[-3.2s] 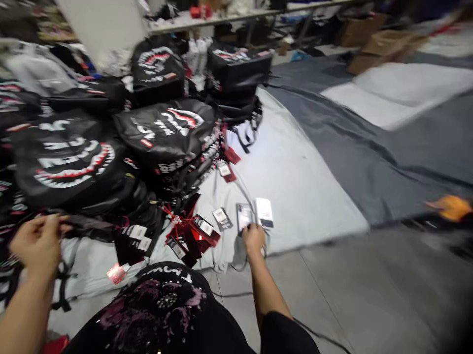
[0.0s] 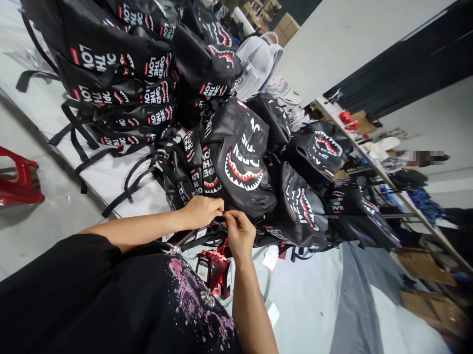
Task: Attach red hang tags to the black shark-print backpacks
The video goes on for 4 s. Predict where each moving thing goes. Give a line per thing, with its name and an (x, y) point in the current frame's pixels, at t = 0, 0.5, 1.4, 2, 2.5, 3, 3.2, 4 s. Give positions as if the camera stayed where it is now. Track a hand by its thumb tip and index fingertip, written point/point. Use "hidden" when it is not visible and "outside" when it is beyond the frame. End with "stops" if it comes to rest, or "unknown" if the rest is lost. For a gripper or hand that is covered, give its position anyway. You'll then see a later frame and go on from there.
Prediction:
left hand: (221, 211)/(219, 212) (221, 211)/(223, 211) (211, 182)/(206, 188) (228, 180)/(226, 187) (233, 176)/(231, 185) (198, 192)/(197, 195) (190, 218)/(186, 221) (194, 236)/(191, 232)
right hand: (228, 214)/(225, 215) (228, 214)/(225, 215) (239, 210)/(248, 198) (260, 228)/(262, 222) (232, 220)/(229, 218) (247, 244)/(244, 238) (248, 271)/(244, 268) (227, 254)/(224, 250)

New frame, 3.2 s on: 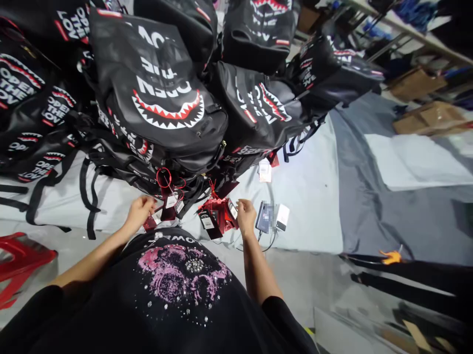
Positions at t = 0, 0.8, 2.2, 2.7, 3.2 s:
red hang tag with string: hidden (221, 216) (224, 213) (228, 199) (222, 197)
left hand: (153, 198)/(155, 202) (172, 208)/(171, 205) unknown
right hand: (239, 202)/(236, 201) (220, 199)/(217, 198) (223, 206)/(220, 206) (236, 202)/(235, 202) (234, 197)/(236, 194)

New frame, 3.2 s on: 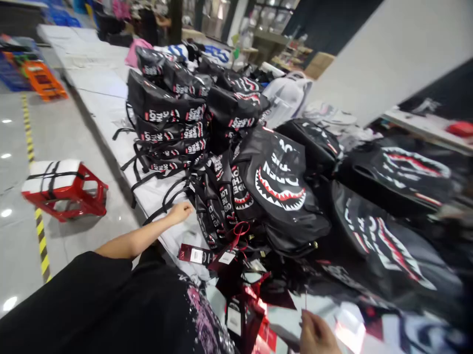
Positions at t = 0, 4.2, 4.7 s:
stack of black shark-print backpacks: (167, 126) (158, 144) (192, 153)
left hand: (189, 211)/(191, 211) (124, 151)/(124, 155) (156, 144)/(156, 145)

